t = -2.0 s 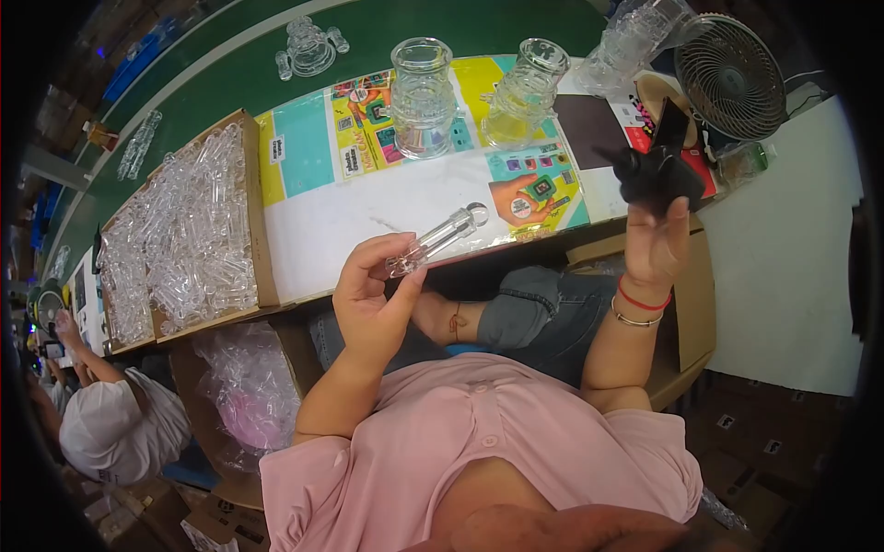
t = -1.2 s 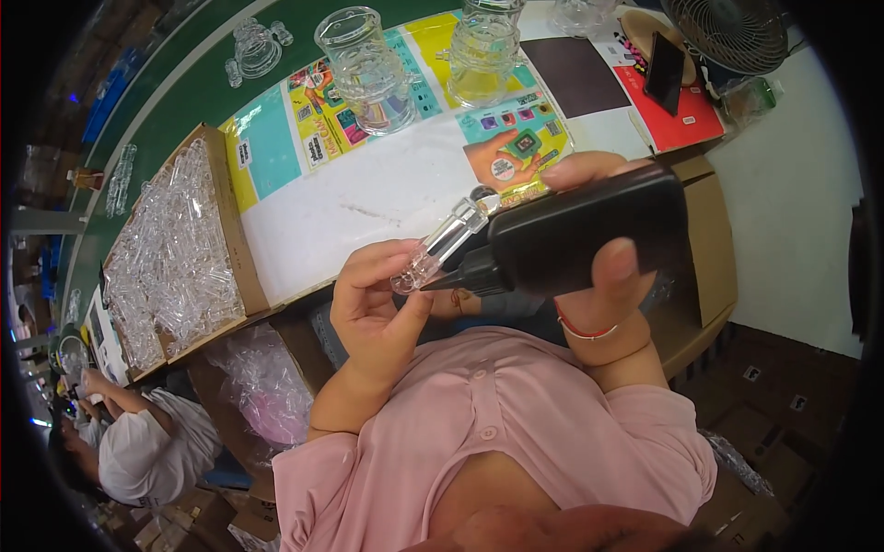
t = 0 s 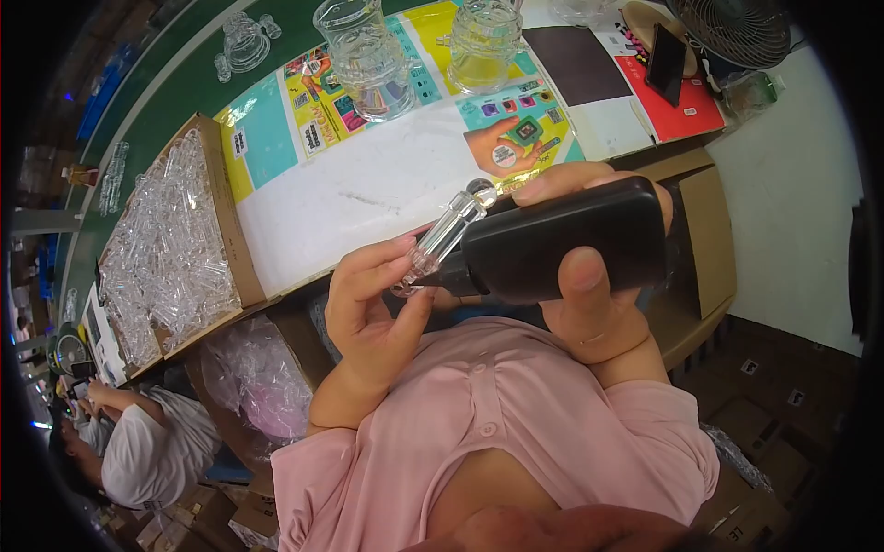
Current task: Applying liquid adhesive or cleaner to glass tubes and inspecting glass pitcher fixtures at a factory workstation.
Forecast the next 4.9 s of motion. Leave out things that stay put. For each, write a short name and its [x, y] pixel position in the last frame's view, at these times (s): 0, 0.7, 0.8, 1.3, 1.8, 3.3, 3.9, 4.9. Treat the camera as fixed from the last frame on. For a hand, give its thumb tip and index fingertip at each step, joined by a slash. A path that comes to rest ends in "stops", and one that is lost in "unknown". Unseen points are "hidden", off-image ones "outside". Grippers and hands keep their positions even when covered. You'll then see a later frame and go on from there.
black glue bottle: [552, 243] [554, 312] [559, 319] [555, 346] [542, 341] [547, 162] [531, 156] [530, 177]
clear tube-shaped arm piece: [443, 236] [428, 254] [436, 256] [429, 278] [420, 275] [336, 114] [326, 113] [326, 113]
left hand: [432, 291]/[400, 263] [425, 285]/[408, 252] [428, 287]/[408, 249] [430, 304]/[403, 249] [431, 301]/[397, 256] [336, 98]/[323, 94] [173, 213]/[162, 215] [393, 177]/[398, 144]
right hand: [574, 272]/[577, 180] [534, 366]/[621, 270] [535, 368]/[622, 276] [558, 394]/[630, 343] [539, 387]/[611, 343] [570, 138]/[545, 130] [549, 132]/[523, 130] [554, 142]/[526, 141]

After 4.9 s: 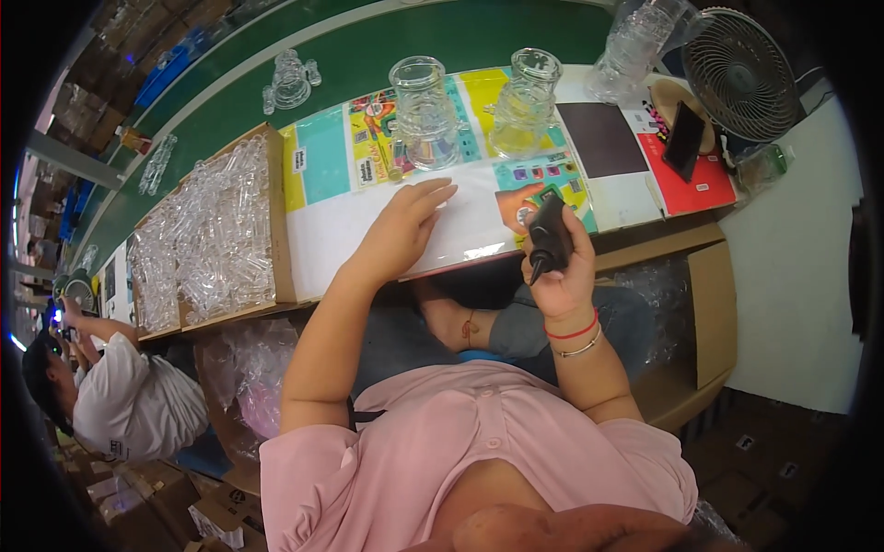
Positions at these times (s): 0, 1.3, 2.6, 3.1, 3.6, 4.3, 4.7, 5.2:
black glue bottle: [548, 236] [540, 320] [535, 344] [517, 367] [527, 381] [521, 367] [558, 269] [628, 155]
clear tube-shaped arm piece: hidden [472, 278] [460, 278] [464, 300] [447, 326] [453, 303] [450, 285] [460, 265]
left hand: [435, 218]/[444, 191] [458, 316]/[421, 265] [452, 316]/[424, 299] [452, 330]/[428, 294] [435, 343]/[442, 289] [445, 328]/[430, 286] [450, 309]/[422, 273] [457, 279]/[438, 251]
right hand: [573, 209]/[550, 205] [547, 375]/[607, 291] [535, 388]/[598, 324] [518, 418]/[585, 379] [530, 434]/[605, 399] [511, 421]/[584, 390] [577, 290]/[587, 234] [630, 154]/[622, 148]

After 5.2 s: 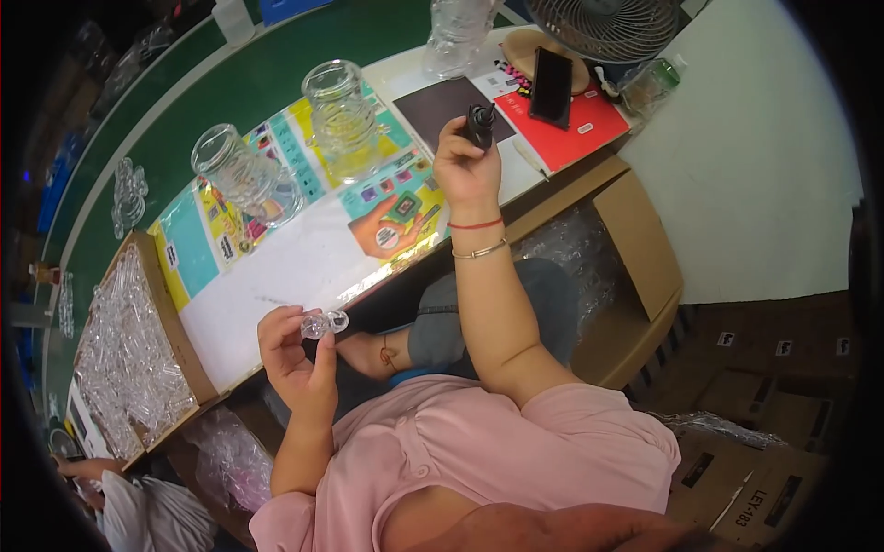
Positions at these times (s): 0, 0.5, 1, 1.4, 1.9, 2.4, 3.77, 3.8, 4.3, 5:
clear tube-shaped arm piece: [214, 248] [214, 248] [214, 248] [214, 248] [214, 248] [214, 248] [214, 248] [214, 248] [214, 248] [268, 306]
clear tube-shaped arm piece: [325, 323] [340, 315] [357, 321] [383, 300] [417, 288] [373, 341] [331, 316] [311, 304] [270, 375] [238, 364]
clear pitcher-shaped figurine body: [246, 175] [246, 175] [246, 175] [246, 175] [293, 205] [283, 341] [264, 333] [252, 336] [245, 381] [230, 385]
left hand: [329, 336]/[297, 320] [346, 325]/[309, 310] [346, 320]/[321, 299] [320, 277]/[281, 250] [309, 276]/[260, 226] [332, 416]/[274, 319] [280, 392]/[264, 314] [280, 402]/[253, 323] [238, 421]/[233, 347] [232, 417]/[220, 362]
right hand: [481, 124]/[469, 122] [501, 125]/[472, 120] [493, 152]/[449, 154] [388, 279]/[369, 244] [437, 251]/[407, 232] [383, 339]/[372, 294] [356, 318]/[328, 266] [343, 362]/[321, 291] [281, 344]/[269, 328] [281, 289]/[271, 267]

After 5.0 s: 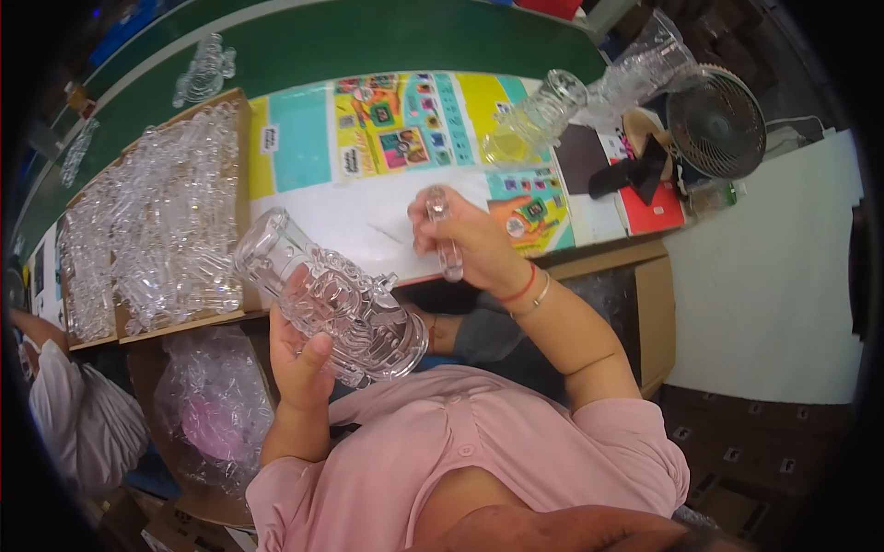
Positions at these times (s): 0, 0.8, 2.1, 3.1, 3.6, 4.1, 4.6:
clear tube-shaped arm piece: [445, 233] [507, 329] [510, 357] [483, 235] [453, 44] [451, 39] [432, 24]
clear tube-shaped arm piece: [345, 280] [418, 383] [427, 361] [380, 241] [401, 25] [401, 26] [374, 30]
clear pitcher-shaped figurine body: [331, 299] [447, 321] [467, 325] [423, 197] [422, 26] [422, 24] [398, 19]
left hand: [322, 338]/[303, 271] [447, 370]/[411, 288] [415, 289]/[457, 300] [416, 248]/[407, 227] [415, 30]/[412, 33] [420, 31]/[404, 27] [431, 61]/[441, 54]
right hand: [425, 225]/[417, 200] [532, 309]/[481, 298] [499, 285]/[451, 300] [524, 247]/[503, 224] [481, 251]/[485, 225] stops

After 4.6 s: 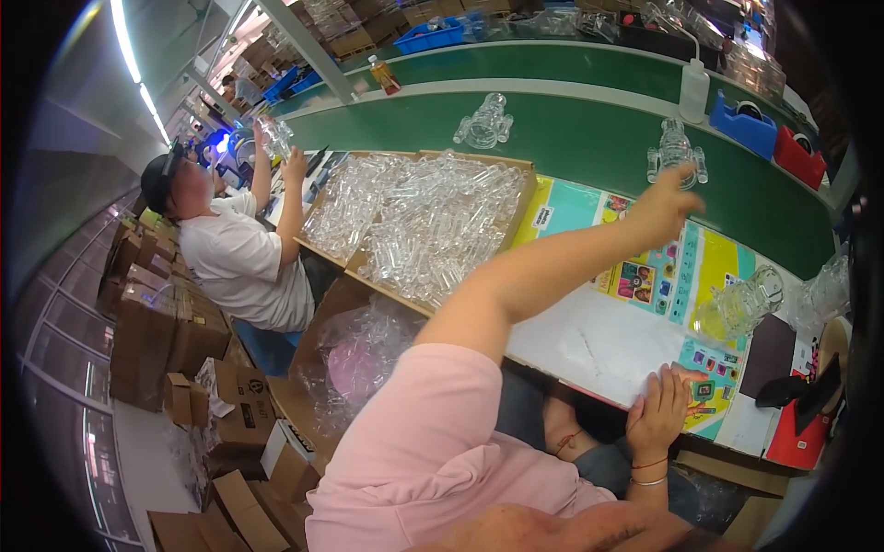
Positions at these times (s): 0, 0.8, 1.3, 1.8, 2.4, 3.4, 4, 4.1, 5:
left hand: [681, 211]/[690, 208] [457, 246]/[443, 221] [466, 248]/[452, 226] [471, 244]/[459, 224] [473, 254]/[458, 233] [471, 257]/[461, 237] [464, 259]/[461, 235] [462, 258]/[461, 233] [421, 239]/[387, 212]
right hand: [646, 395]/[657, 376] [651, 390]/[660, 372] [656, 389]/[662, 372] [657, 386]/[663, 369] [649, 394]/[659, 370] [640, 398]/[657, 364] [632, 400]/[648, 372] [632, 399]/[648, 372] [659, 373]/[674, 355]

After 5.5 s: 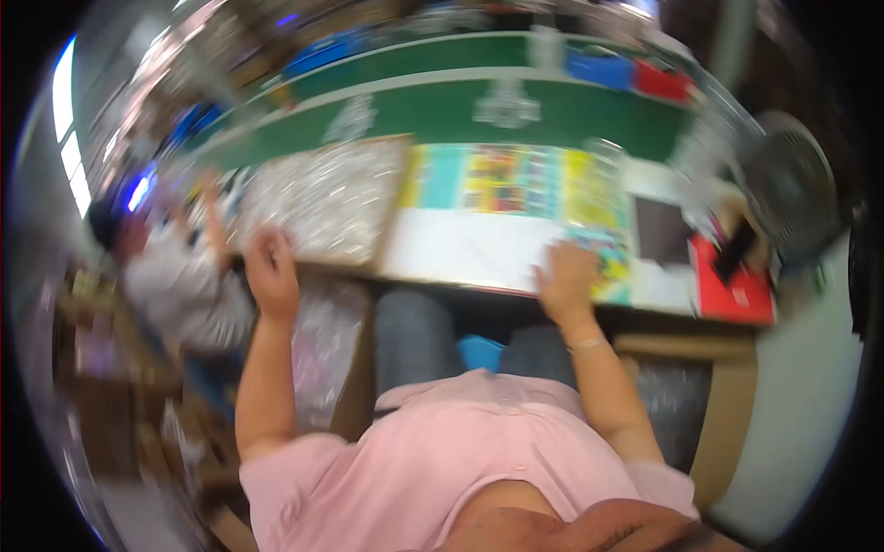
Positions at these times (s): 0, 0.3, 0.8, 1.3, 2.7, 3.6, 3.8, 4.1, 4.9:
clear tube-shaped arm piece: hidden hidden hidden hidden hidden [336, 215] [354, 213] [381, 212] [457, 210]
left hand: [295, 247]/[284, 242] [481, 343]/[488, 331] [534, 337]/[524, 330] [502, 336]/[480, 338] [506, 358]/[507, 353] [339, 212]/[336, 206] [273, 200]/[263, 195] [272, 207]/[265, 208] [474, 208]/[468, 205]
right hand: [540, 268]/[553, 251] [523, 271]/[542, 252] [516, 270]/[537, 249] [536, 268]/[549, 245] [527, 337]/[523, 322] [516, 347]/[526, 338] [507, 340]/[524, 342] [506, 339]/[524, 347] [502, 336]/[516, 342]

